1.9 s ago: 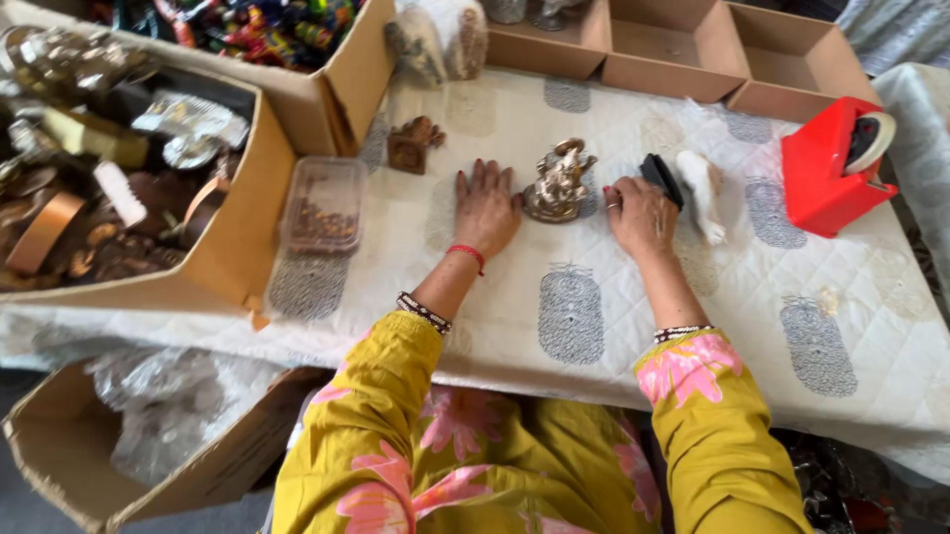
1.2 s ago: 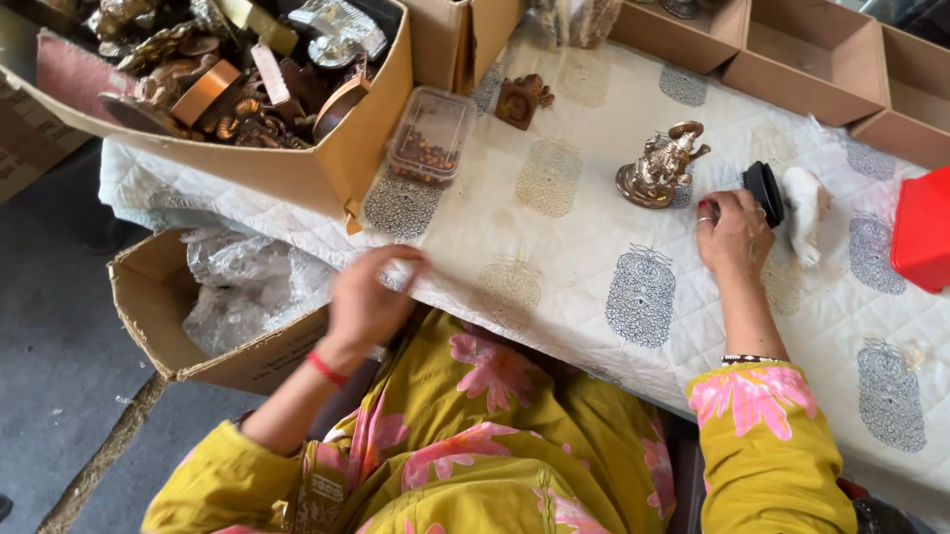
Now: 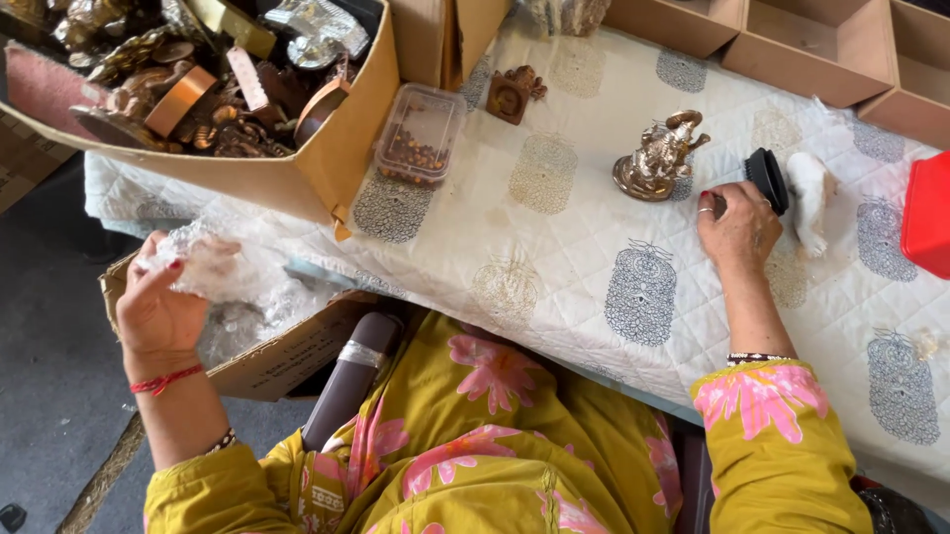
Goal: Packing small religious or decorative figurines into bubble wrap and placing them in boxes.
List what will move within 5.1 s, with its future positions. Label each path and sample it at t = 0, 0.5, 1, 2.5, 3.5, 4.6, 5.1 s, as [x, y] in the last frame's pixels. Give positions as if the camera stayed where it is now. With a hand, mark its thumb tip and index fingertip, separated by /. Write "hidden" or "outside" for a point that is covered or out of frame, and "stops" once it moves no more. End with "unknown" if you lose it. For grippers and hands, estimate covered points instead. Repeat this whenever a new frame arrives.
clear bubble wrap sheet: [220, 270] [400, 193] [434, 242] [468, 267] [510, 236] [593, 161] [598, 163]
crumpled bubble wrap piece: [252, 323] [258, 277] [275, 277] [245, 295] [265, 279] hidden hidden
black brush: [767, 179] [767, 179] [767, 179] [767, 179] [767, 179] [849, 196] [879, 179]
white cloth rag: [809, 199] [809, 199] [809, 199] [809, 199] [809, 199] [892, 209] [917, 188]
left hand: [175, 263]/[181, 244] [426, 223]/[417, 184] [507, 300]/[513, 255] [286, 314]/[267, 311] [440, 298]/[453, 241] [603, 131]/[599, 134] [613, 139]/[610, 122]
right hand: [706, 198]/[712, 197] [703, 200]/[711, 200] [589, 268]/[602, 207] [540, 262]/[539, 246] [587, 193]/[573, 196] [828, 219]/[846, 201] [646, 176]/[699, 128]

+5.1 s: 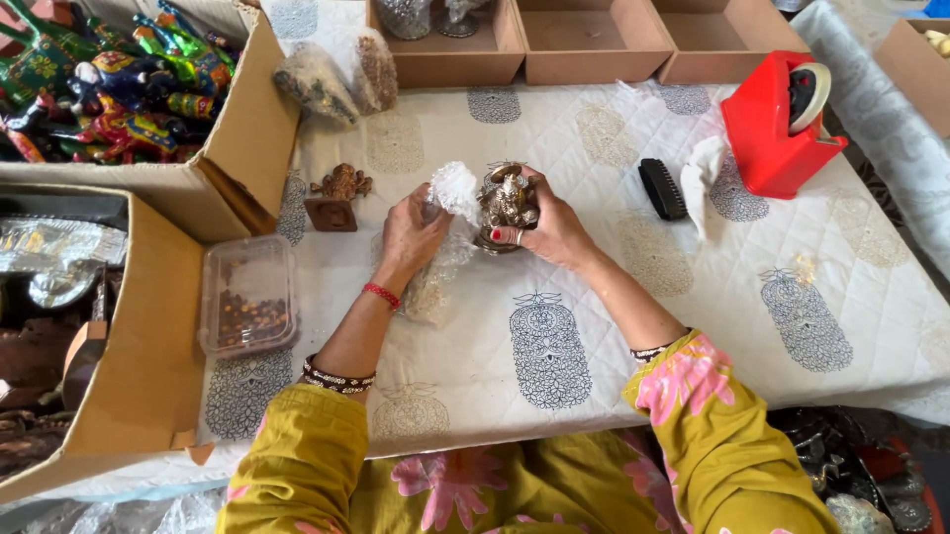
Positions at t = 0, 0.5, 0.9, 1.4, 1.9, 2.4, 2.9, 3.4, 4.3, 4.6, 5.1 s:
silver metal deity figurine: [506, 206] [645, 156] [639, 154] [643, 161] stops
clear bubble wrap sheet: [444, 237] [451, 240] [455, 228] [494, 226] [488, 242] [472, 249] [485, 236] [494, 229] [506, 246] [505, 261] [507, 272]
left hand: [446, 210]/[436, 192] [450, 212]/[435, 198] [452, 200]/[445, 199] [473, 225]/[468, 200] [435, 190]/[444, 196] [465, 210]/[457, 210] [442, 197]/[441, 196] [413, 188]/[415, 180] [441, 201]/[452, 191] [443, 210]/[446, 185] [456, 219]/[459, 211]
right hand: [491, 238]/[518, 166] [616, 171]/[663, 159] [604, 147]/[660, 123] [552, 182]/[539, 180] [545, 194]/[537, 191] [521, 193]/[538, 185] [535, 193]/[527, 192] [540, 184]/[531, 190] [541, 190]/[537, 197] [532, 192]/[527, 194] [540, 208]/[523, 186]

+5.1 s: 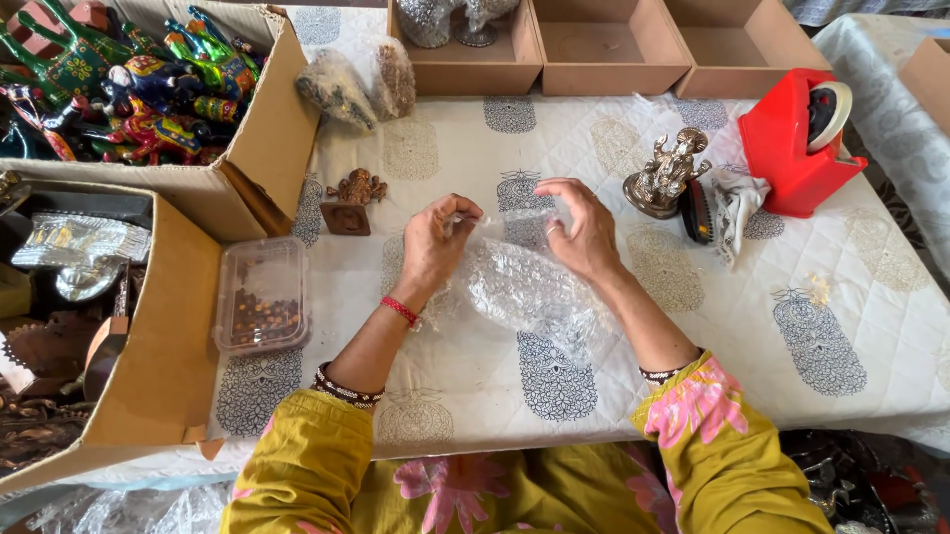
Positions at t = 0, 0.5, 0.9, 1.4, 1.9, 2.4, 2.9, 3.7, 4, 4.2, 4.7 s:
clear bubble wrap sheet: [522, 279] [526, 295] [528, 290] [504, 293] [537, 268] [520, 263] [517, 241] [526, 239] [523, 245] [521, 253] [523, 253]
left hand: [475, 224]/[478, 216] [505, 254]/[498, 227] [491, 237]/[484, 232] [460, 201]/[466, 209] [436, 224]/[438, 184] [471, 244]/[483, 225] [447, 214]/[438, 178] [527, 304]/[546, 283] [566, 342]/[580, 312] [501, 245]/[487, 214] [487, 242]/[510, 239]
right hand: [558, 217]/[542, 194] [530, 229]/[516, 219] [553, 220]/[539, 208] [533, 211]/[534, 208] [586, 195]/[601, 188] [508, 256]/[499, 225] [531, 222]/[530, 217] [517, 268]/[526, 213] [521, 286]/[510, 210] [507, 292]/[510, 198] [510, 288]/[511, 203]

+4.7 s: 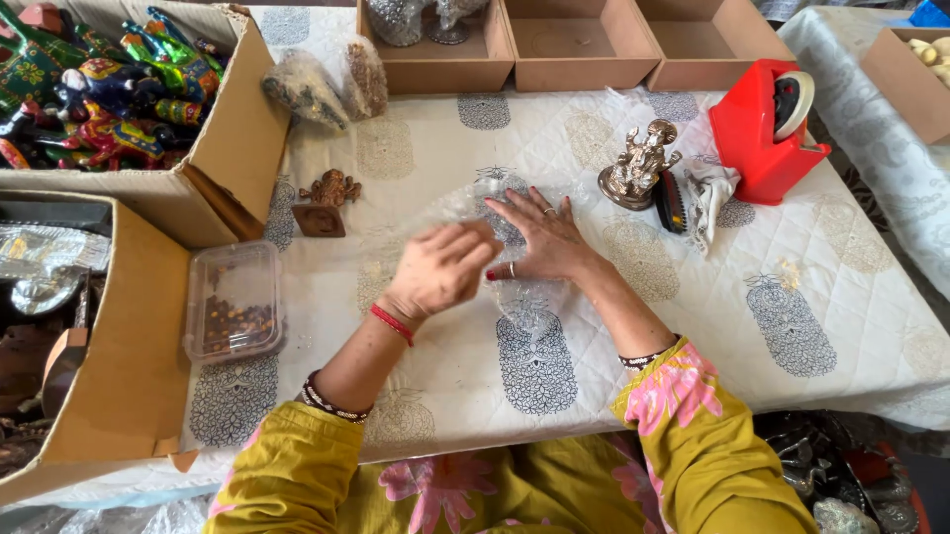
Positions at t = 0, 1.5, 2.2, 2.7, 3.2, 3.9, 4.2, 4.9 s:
clear bubble wrap sheet: [502, 252] [458, 244] [496, 251] [487, 274] [488, 276] [484, 280] [471, 280] [449, 245]
left hand: [465, 243]/[488, 239] [467, 252]/[456, 214] [427, 201]/[422, 198] [470, 220]/[461, 213] [475, 226]/[476, 209] [462, 223]/[466, 214] [446, 208]/[447, 203] [392, 189]/[388, 176]
right hand: [491, 287]/[488, 202] [482, 230]/[482, 224] [563, 207]/[547, 190] [477, 240]/[486, 209] [493, 226]/[492, 210] [488, 236]/[487, 225] [486, 237]/[485, 228] [468, 250]/[469, 238]

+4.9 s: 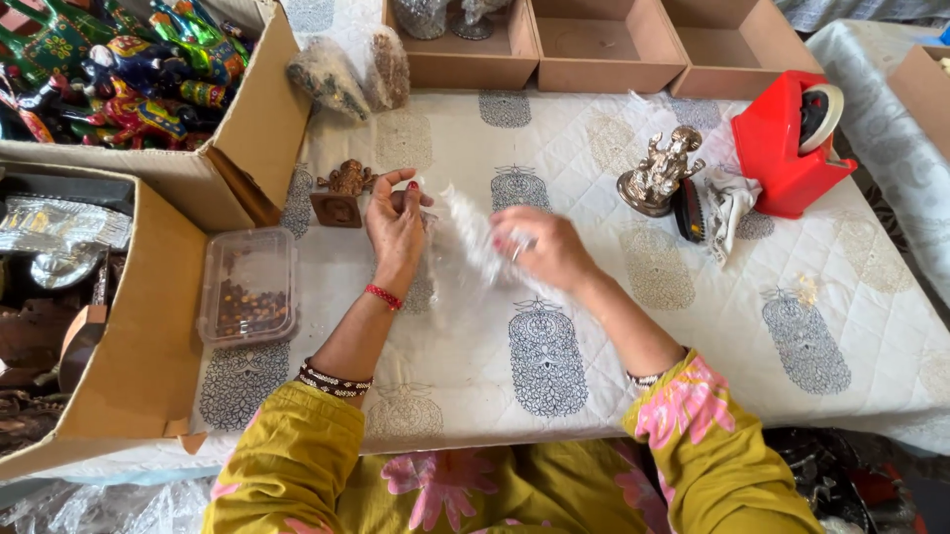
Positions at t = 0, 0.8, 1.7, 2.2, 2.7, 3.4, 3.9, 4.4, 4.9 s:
silver metal deity figurine: [659, 172] [659, 172] [659, 172] [659, 172] [659, 172] [663, 162] [515, 240] [596, 181] [590, 184]
clear bubble wrap sheet: [472, 245] [511, 265] [524, 246] [530, 278] [541, 253] [534, 253] [477, 212] [524, 237] [534, 244]
left hand: [418, 186]/[414, 173] [452, 200]/[449, 169] [489, 256]/[503, 221] [536, 282]/[523, 297] [518, 312]/[512, 235] [517, 306]/[491, 237] [509, 276]/[482, 196] [496, 253]/[508, 222] [525, 314]/[532, 263]
right hand: [491, 250]/[492, 239] [497, 257]/[499, 229] [535, 220]/[529, 221] [518, 233]/[524, 211] [591, 177]/[602, 152] [650, 165]/[688, 145] [559, 239]/[544, 189] [591, 176]/[623, 158] [581, 192]/[616, 163]

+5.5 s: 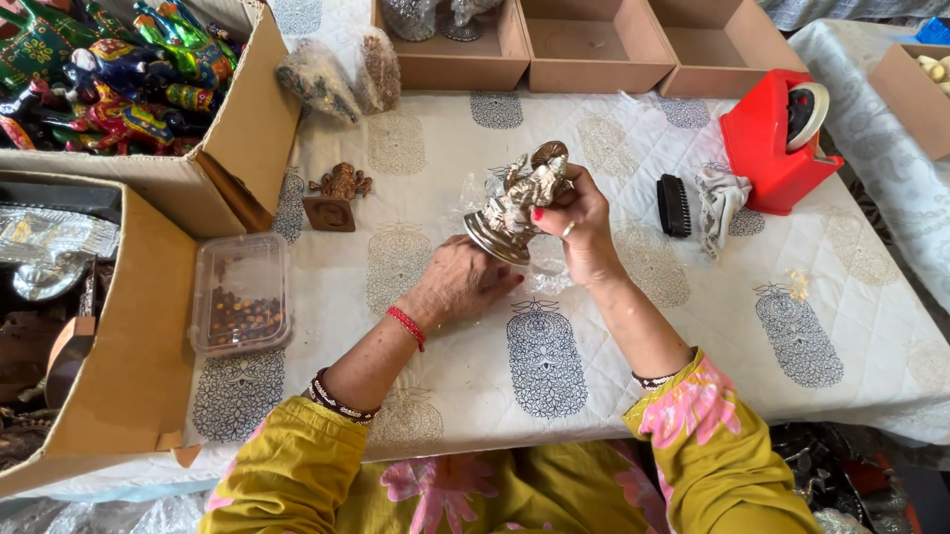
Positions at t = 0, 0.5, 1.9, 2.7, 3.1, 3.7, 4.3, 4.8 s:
silver metal deity figurine: [520, 203] [606, 163] [617, 176] stops
clear bubble wrap sheet: [520, 252] [536, 244] [504, 243] [502, 274] [492, 272] [516, 242] [497, 241] [498, 242]
left hand: [513, 285]/[487, 286] [518, 297]/[506, 237] [504, 252]/[471, 269] [492, 274]/[463, 236] [471, 266]/[461, 212] [480, 248]/[464, 223] [425, 240]/[449, 221] [481, 253]/[451, 207]
right hand: [543, 216]/[548, 176] [592, 176]/[631, 149] [510, 240]/[523, 194] [632, 152]/[641, 150] [554, 231]/[584, 175] [562, 209]/[546, 191] [508, 229]/[501, 223] [522, 253]/[530, 206]

